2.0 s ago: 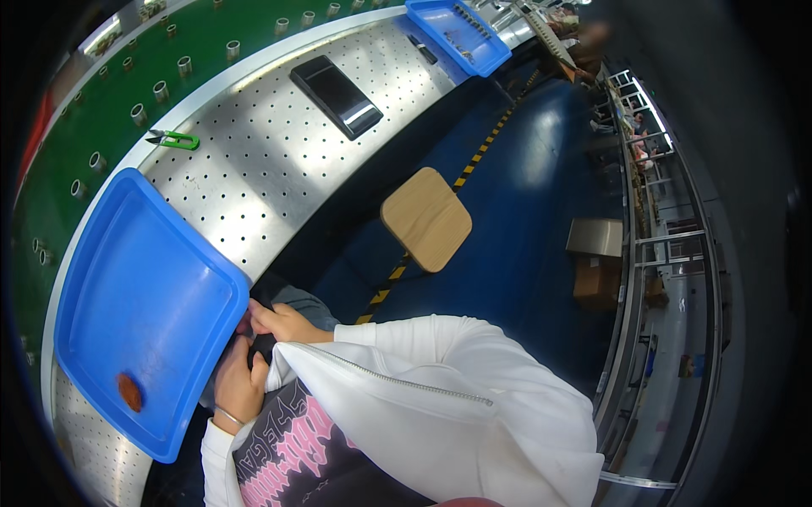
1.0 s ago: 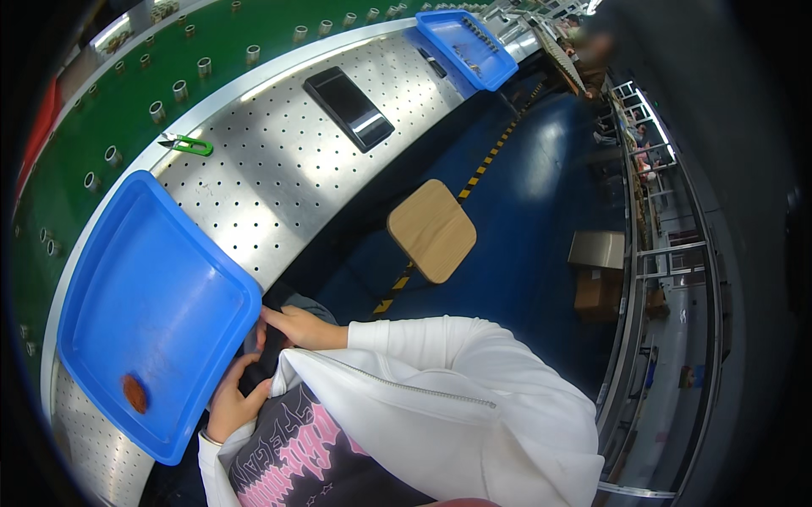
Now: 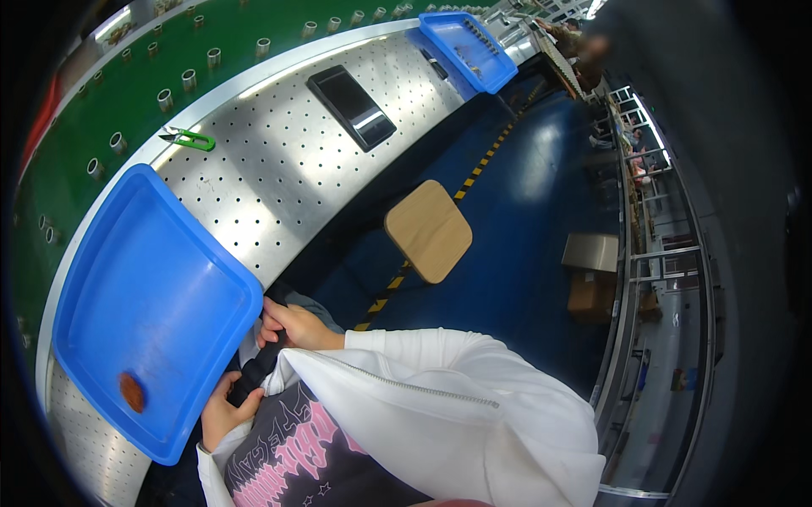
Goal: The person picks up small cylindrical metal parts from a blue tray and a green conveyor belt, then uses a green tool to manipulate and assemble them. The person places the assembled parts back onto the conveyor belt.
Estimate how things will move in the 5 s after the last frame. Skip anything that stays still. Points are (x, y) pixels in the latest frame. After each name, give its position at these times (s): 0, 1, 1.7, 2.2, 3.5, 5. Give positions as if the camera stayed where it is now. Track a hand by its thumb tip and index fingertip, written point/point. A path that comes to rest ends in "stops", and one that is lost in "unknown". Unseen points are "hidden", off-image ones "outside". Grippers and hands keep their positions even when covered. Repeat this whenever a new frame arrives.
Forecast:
left hand: (261, 393)/(240, 378) (271, 381)/(250, 357) (271, 382)/(250, 357) (275, 384)/(254, 356) (287, 385)/(265, 359) (268, 380)/(261, 356)
right hand: (265, 294)/(281, 326) (277, 361)/(265, 349) (296, 346)/(299, 338) (294, 336)/(293, 337) (301, 354)/(274, 339) (386, 342)/(381, 336)

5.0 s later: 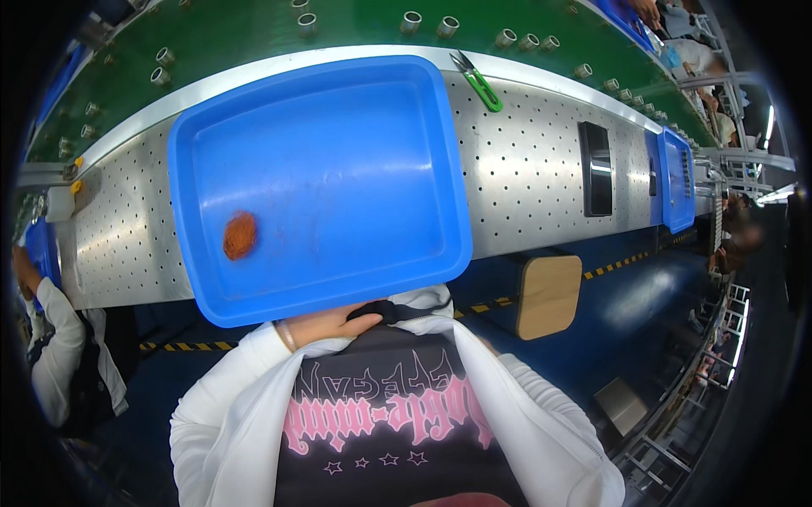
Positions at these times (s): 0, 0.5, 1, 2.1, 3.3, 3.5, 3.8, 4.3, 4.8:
small metal cylinder with yellow band: (448, 25) (448, 25) (448, 25) (412, 25) (307, 129) (306, 130) (314, 135) (402, 59) (460, 63)
left hand: (376, 320)/(382, 296) (275, 369)/(277, 369) (287, 362)/(288, 362) (249, 212)/(263, 207) (323, 157)/(300, 106) (325, 157)/(303, 107) (321, 154)/(307, 117) (258, 138)/(262, 100) (169, 158)/(174, 157)
right hand: (452, 350)/(451, 342) (411, 331)/(410, 325) (444, 361)/(441, 356) (427, 21)/(420, 21) (324, 108)/(315, 124) (326, 108)/(315, 126) (330, 123)/(320, 140) (411, 52)/(401, 63) (464, 59)/(454, 66)

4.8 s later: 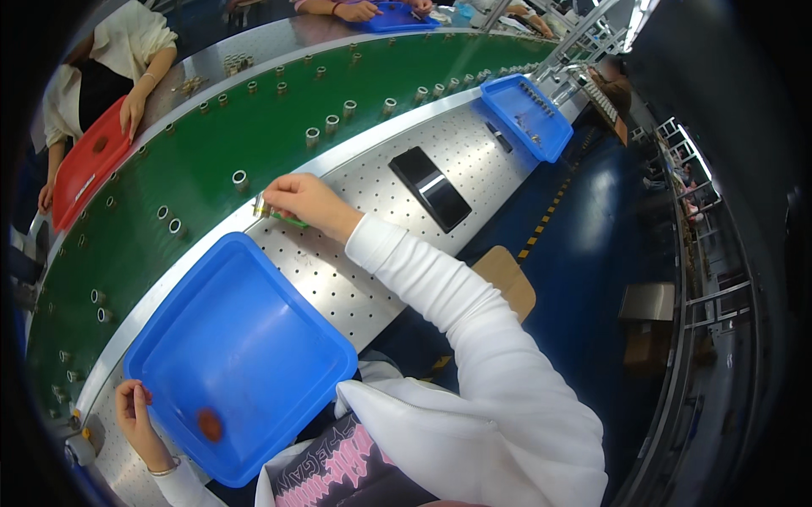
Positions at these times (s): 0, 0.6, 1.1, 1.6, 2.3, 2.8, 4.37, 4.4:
small metal cylinder with yellow band: (263, 205) (262, 175) (261, 173) (261, 173) (268, 164) (144, 291) (56, 374) (54, 376)
left hand: (135, 384)/(138, 382) (139, 388)/(146, 393) (124, 403)/(130, 399) (128, 406)/(133, 400) (137, 396)/(140, 391) (137, 396)/(140, 389) (70, 357)/(74, 331) (68, 359)/(73, 333)
right hand: (266, 197)/(266, 206) (263, 177)/(265, 176) (339, 160)/(340, 158) (334, 123)/(335, 118) (290, 145)/(293, 139) (177, 234)/(180, 234) (66, 336)/(68, 333) (64, 339)/(66, 336)

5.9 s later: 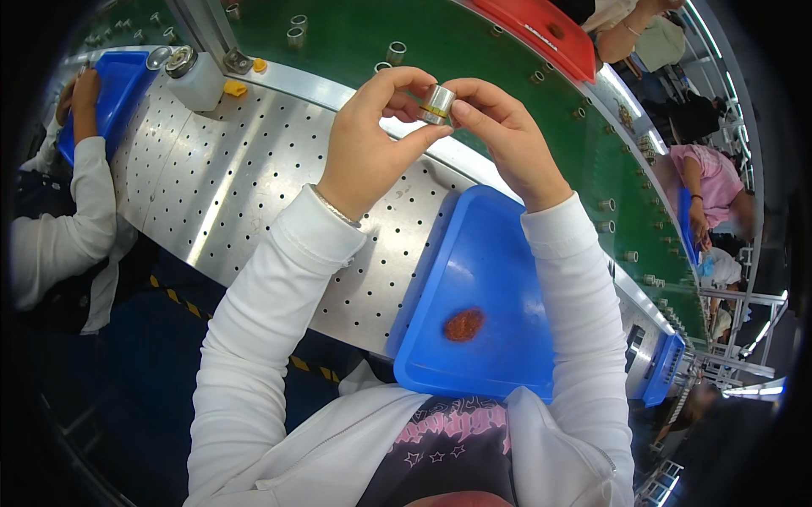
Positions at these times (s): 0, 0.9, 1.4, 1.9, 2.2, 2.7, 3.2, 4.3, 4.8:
small metal cylinder with yellow band: (438, 105) (435, 100) (467, 107) hidden hidden hidden hidden hidden hidden
small metal cylinder with yellow band: (382, 70) (382, 70) (382, 70) (382, 70) (397, 64) (414, 73) (410, 75) (426, 88) (422, 81)
left hand: (446, 130)/(430, 87) (417, 99)/(426, 82) (389, 82)/(404, 78) (352, 76)/(370, 73) (358, 74)/(372, 72) (411, 95)/(396, 56) (410, 98)/(392, 51) (402, 88)/(418, 78) (394, 85)/(412, 75)
right hand: (457, 106)/(437, 94) (457, 98)/(444, 92) (483, 102)/(479, 104) (419, 85)/(423, 78) (411, 71)/(410, 66) (432, 80)/(423, 74) (432, 85)/(423, 76) (434, 75)/(427, 81) (429, 83)/(424, 77)

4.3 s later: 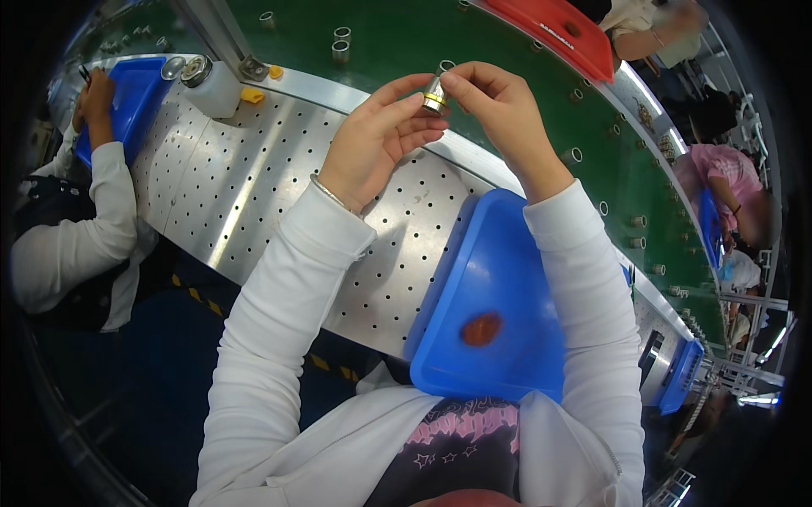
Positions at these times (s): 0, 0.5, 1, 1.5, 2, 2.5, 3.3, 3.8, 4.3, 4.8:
small metal cylinder with yellow band: (435, 96) (431, 90) (424, 88) (455, 107) (471, 117) (488, 127) stops
small metal cylinder with yellow band: (340, 51) (340, 51) (340, 51) (340, 51) (349, 54) (374, 66) (390, 73) (398, 79) (408, 89) (432, 95)
left hand: (415, 94)/(431, 82) (407, 91)/(425, 80) (428, 106)/(407, 66) (386, 85)/(374, 64) (331, 82)/(338, 73) (356, 75)/(378, 77) (403, 92)/(375, 55) (387, 81)/(382, 65) (386, 87)/(393, 90) (383, 96)/(389, 101)
right hand: (446, 80)/(440, 85) (441, 88)/(437, 81) (441, 91)/(433, 87) (458, 115)/(461, 108) (368, 60)/(366, 49) (406, 64)/(400, 61) (416, 75)/(409, 71) (417, 80)/(414, 76) (436, 105)/(441, 100) (509, 176)/(507, 176)

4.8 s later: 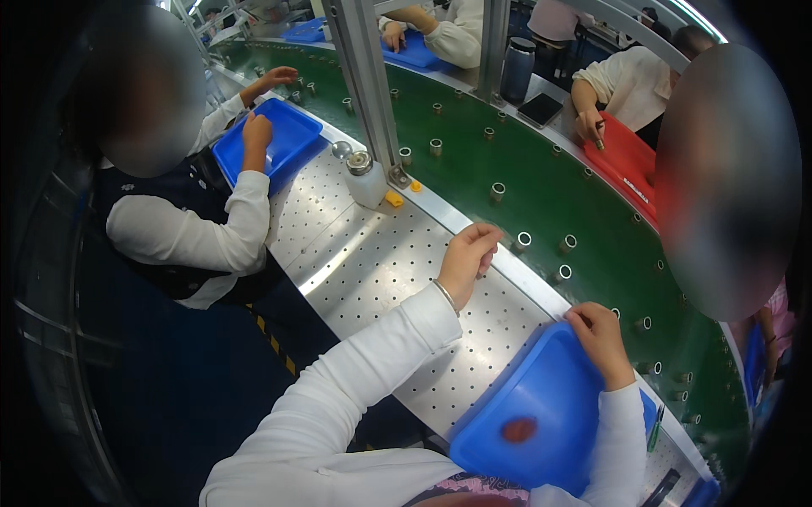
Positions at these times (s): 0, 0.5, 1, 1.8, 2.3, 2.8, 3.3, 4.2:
left hand: (496, 235)/(500, 240) (491, 236)/(495, 237) (483, 224)/(476, 250) (496, 230)/(479, 255) (500, 231)/(482, 261) (499, 227)/(486, 257) (497, 225)/(481, 255) (492, 221)/(481, 246)
right hand: (574, 317)/(573, 317) (572, 315)/(567, 321) (567, 313)/(563, 317) (568, 313)/(564, 314) (570, 299)/(570, 301) (524, 273)/(526, 275) (544, 265)/(545, 263) (518, 309)/(535, 310)

